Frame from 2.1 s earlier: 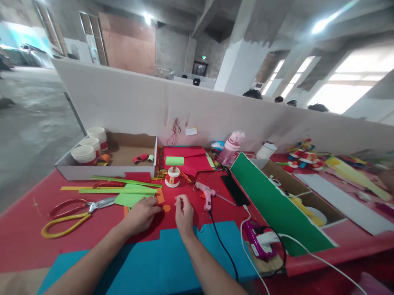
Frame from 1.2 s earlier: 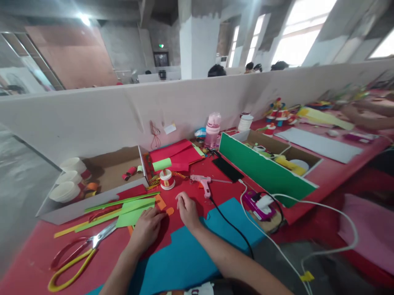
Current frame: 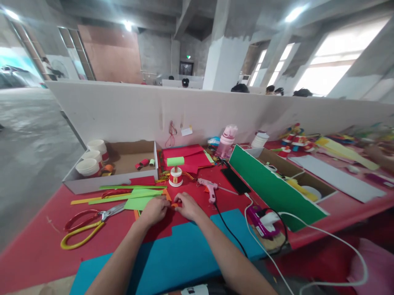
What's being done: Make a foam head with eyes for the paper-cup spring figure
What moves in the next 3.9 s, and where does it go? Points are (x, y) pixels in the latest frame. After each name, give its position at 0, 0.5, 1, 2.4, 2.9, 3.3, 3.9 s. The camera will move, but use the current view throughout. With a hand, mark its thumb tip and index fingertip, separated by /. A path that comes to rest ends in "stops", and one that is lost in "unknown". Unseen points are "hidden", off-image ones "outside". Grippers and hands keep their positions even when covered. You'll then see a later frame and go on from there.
left hand: (163, 207)/(168, 212) (163, 207)/(170, 210) (165, 212)/(176, 214) (163, 211)/(169, 208) (171, 220)/(176, 216) (171, 222)/(175, 217) (172, 218)/(176, 215)
right hand: (175, 208)/(174, 202) (176, 209)/(175, 203) (190, 205)/(179, 201) (165, 187)/(165, 191) (156, 183)/(151, 183) (152, 181)/(153, 181) (152, 182)/(149, 184)

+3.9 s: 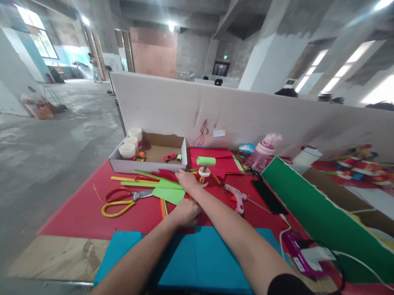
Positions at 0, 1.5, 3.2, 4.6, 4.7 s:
left hand: (196, 217)/(200, 214) (196, 214)/(201, 214) (192, 198)/(192, 200) (195, 212)/(206, 211) (195, 215)/(207, 213)
right hand: (180, 176)/(177, 177) (181, 176)/(177, 174) (211, 199)/(212, 202) (218, 197)/(214, 200) (218, 198)/(216, 202)

